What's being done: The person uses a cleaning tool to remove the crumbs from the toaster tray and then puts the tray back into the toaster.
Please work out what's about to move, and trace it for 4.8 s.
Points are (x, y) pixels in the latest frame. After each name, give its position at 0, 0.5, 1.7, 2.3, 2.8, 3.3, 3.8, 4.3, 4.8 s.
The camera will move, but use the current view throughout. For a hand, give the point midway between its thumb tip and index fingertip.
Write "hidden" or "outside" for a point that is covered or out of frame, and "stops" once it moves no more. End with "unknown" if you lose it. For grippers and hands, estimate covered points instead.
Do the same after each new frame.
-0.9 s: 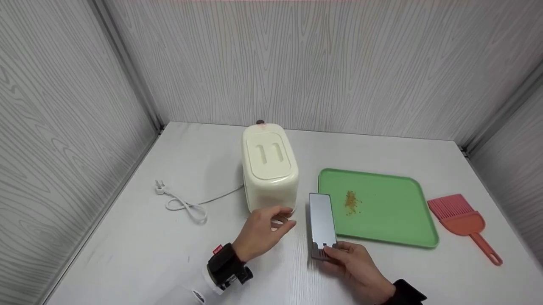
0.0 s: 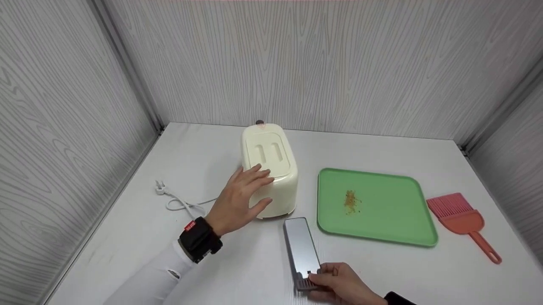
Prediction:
metal toaster crumb tray: (302, 252) (291, 253) (282, 244) (281, 241) (281, 238) (280, 236) (280, 234) (279, 232) (278, 230)
right hand: (308, 271) (296, 272) (287, 263) (285, 257) (285, 254) (283, 249) (282, 244) (280, 240) (278, 234)

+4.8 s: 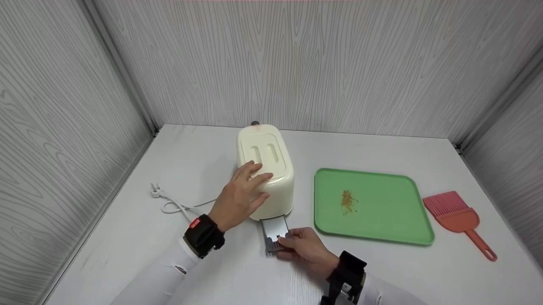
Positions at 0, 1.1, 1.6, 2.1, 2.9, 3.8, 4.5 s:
metal toaster crumb tray: (275, 231) (272, 227) (270, 227) (269, 226) (272, 224) stops
right hand: (275, 236) (271, 223) (271, 218) (270, 217) (271, 221) (272, 215) (271, 214)

